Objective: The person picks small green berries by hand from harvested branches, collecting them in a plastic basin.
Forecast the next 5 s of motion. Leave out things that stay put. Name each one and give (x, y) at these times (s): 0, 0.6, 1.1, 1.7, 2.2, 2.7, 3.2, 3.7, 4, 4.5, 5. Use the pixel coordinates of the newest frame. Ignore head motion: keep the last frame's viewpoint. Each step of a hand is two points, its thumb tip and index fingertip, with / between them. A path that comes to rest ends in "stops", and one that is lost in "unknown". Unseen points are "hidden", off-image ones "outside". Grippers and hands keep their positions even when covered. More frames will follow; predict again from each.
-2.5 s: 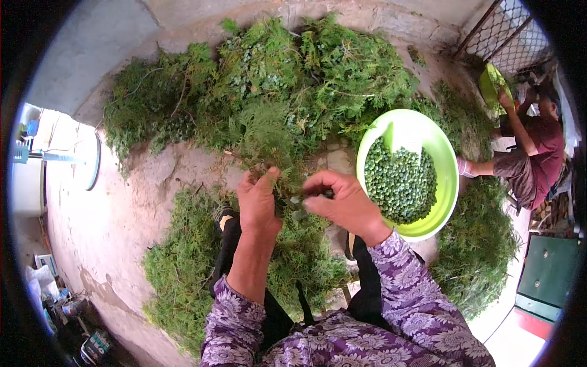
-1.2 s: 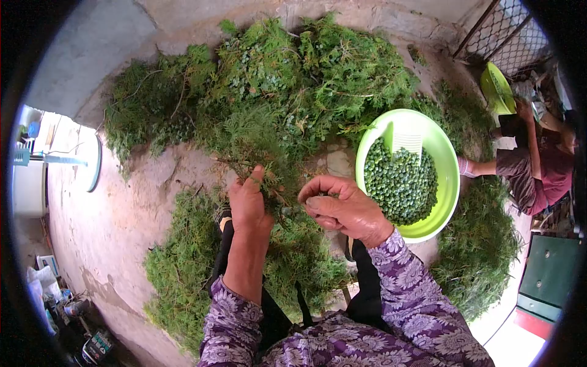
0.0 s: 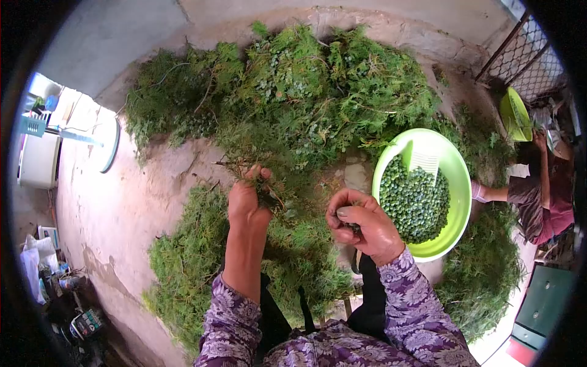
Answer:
green cypress branch with berries: (266, 170) (274, 174) (266, 171) (276, 172) (271, 168) (285, 155) (321, 152) (316, 151) (308, 157) (289, 224) (289, 352)
handful of green berries: (350, 226) (310, 223) (323, 247) (316, 228) (308, 226) (340, 208) (337, 194) (334, 198) (328, 202) hidden hidden
left hand: (254, 166)/(256, 163) (264, 166)/(267, 166) (247, 165)/(253, 163) (268, 167)/(271, 167) (269, 170)/(270, 169) (278, 171)/(276, 167) (335, 201)/(324, 174) (325, 194)/(318, 175) (317, 199)/(310, 178) (286, 269)/(277, 247) outside
right hand: (343, 214)/(335, 210) (297, 227)/(308, 211) (303, 250)/(309, 244) (302, 229)/(304, 203) (298, 230)/(305, 215) (340, 183)/(325, 197) (369, 164)/(329, 174) (355, 169)/(325, 177) (330, 202)/(324, 187) (360, 228)/(353, 210) (477, 199)/(475, 192)

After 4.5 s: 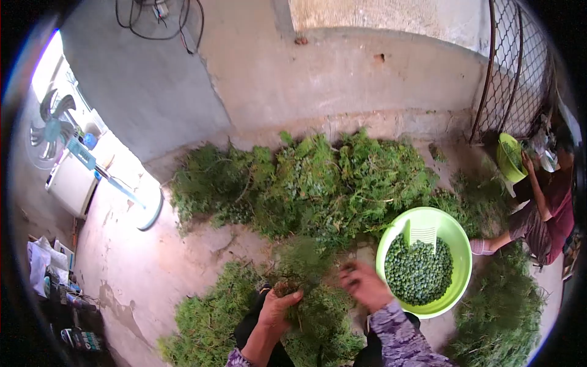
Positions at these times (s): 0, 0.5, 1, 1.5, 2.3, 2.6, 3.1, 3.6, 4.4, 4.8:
green cypress branch with berries: (303, 268) (294, 306) outside outside outside outside outside outside outside (339, 361)
left hand: (299, 293)/(295, 282) (288, 342)/(283, 336) outside outside outside outside outside outside outside outside
right hand: (350, 276)/(345, 266) (449, 247)/(449, 243) outside/(432, 366) outside outside outside outside (413, 350)/(417, 335) outside outside

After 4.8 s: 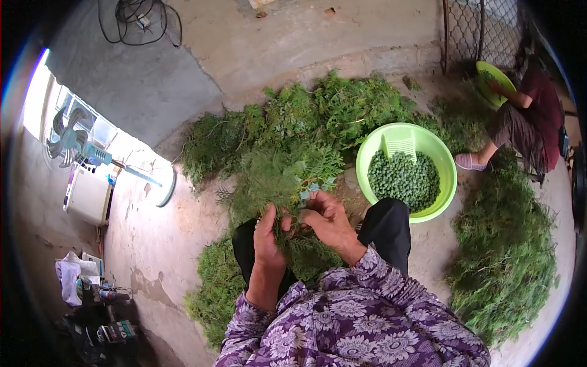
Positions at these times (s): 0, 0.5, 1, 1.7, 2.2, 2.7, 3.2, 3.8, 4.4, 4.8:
green cypress branch with berries: (283, 188) (283, 191) (279, 192) (286, 199) (270, 208) (264, 197) (274, 199) (262, 209) (269, 209) (269, 211)
left hand: (270, 207)/(281, 212) (275, 206)/(286, 211) (275, 209)/(278, 208) (266, 201)/(273, 201) (235, 207)/(243, 205) (249, 205)/(262, 202) (251, 204)/(261, 202) (227, 206)/(235, 209) (237, 202)/(249, 206) (238, 200)/(250, 206)
right hand: (301, 209)/(304, 202) (308, 201)/(305, 203) (304, 205)/(301, 202) (300, 218)/(296, 215) (308, 216)/(304, 219) (296, 226)/(295, 222) (297, 232)/(298, 227) (308, 228)/(302, 223) (293, 239)/(292, 223) (294, 239)/(293, 231)

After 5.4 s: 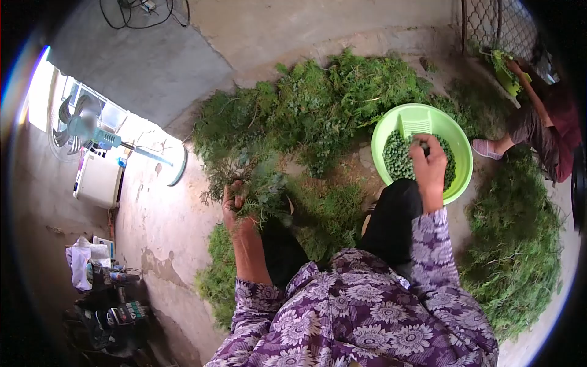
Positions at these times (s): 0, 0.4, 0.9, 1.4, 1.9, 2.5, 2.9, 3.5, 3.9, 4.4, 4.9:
green cypress branch with berries: (252, 185) (274, 180) (287, 187) (296, 185) (299, 187) (290, 196) (275, 199) (278, 196) (281, 197) (279, 197) (275, 197)
left hand: (221, 186)/(231, 183) (240, 180)/(252, 178) (264, 180)/(279, 179) (262, 177)/(277, 175) (258, 174)/(276, 171) (244, 175)/(265, 180) (218, 177)/(239, 179) (219, 179)/(240, 183) (221, 180)/(243, 183) (221, 178)/(244, 184) (216, 179)/(232, 182)
right hand: (415, 146)/(414, 137) (383, 168)/(381, 162) (311, 205)/(316, 193) (319, 198)/(320, 187) (323, 194)/(321, 188) (309, 208)/(310, 205) (322, 220)/(318, 217) (313, 219)/(311, 205) (310, 217)/(309, 206) (310, 222)/(312, 218) (315, 208)/(309, 211)

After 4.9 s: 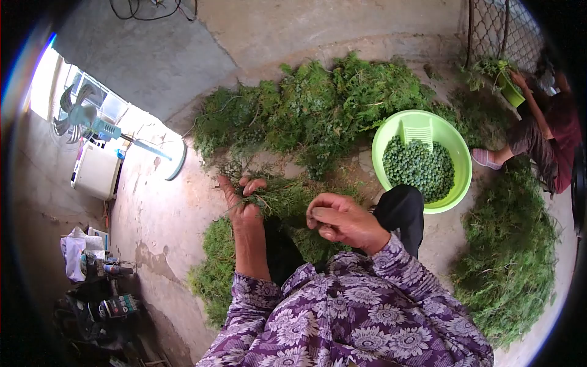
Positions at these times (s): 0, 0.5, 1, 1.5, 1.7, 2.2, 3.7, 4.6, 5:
green cypress branch with berries: (275, 197) (284, 194) (277, 199) (290, 199) (291, 199) (286, 175) (324, 175) (314, 186) (311, 179)
left hand: (216, 176)/(232, 180) (234, 173)/(256, 180) (225, 172)/(245, 175) (245, 171)/(261, 174) (250, 171)/(266, 174) (255, 169)/(272, 174) (284, 177)/(280, 168) (271, 175)/(285, 170) (265, 175)/(281, 166)
right hand: (316, 211)/(310, 214) (304, 208)/(303, 207) (320, 207)/(314, 206) (305, 217)/(309, 208) (306, 216)/(314, 203) (313, 216)/(315, 210) (330, 202)/(331, 186) (358, 188)/(356, 181) (322, 217)/(329, 208)

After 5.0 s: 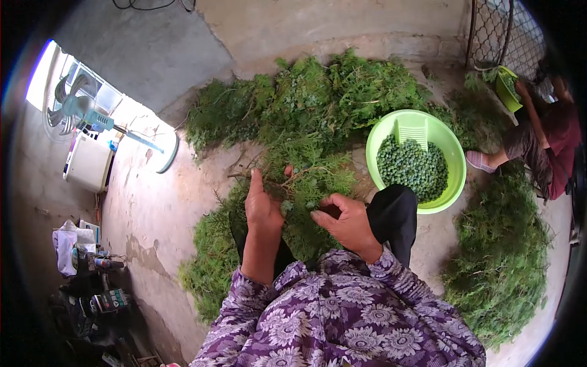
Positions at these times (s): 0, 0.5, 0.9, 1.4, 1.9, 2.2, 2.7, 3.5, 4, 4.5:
green cypress branch with berries: (305, 176) (306, 175) (293, 168) (303, 176) (298, 175) (294, 175) (289, 174) (291, 183) (288, 189) (297, 182)
left hand: (257, 170)/(275, 162) (261, 170)/(279, 163) (249, 168)/(267, 160) (268, 171)/(285, 165) (248, 169)/(265, 158) (242, 174)/(255, 164) (256, 174)/(264, 165) (259, 169)/(271, 173) (253, 183)/(262, 176) (259, 174)/(272, 173)
right hand: (316, 216)/(323, 206) (312, 211)/(320, 208) (321, 216)/(315, 204) (305, 218)/(303, 202) (318, 243)/(306, 240) (330, 213)/(322, 211) (313, 198)/(306, 196) (298, 240)/(304, 224) (332, 198)/(326, 194) (304, 211)/(301, 198)

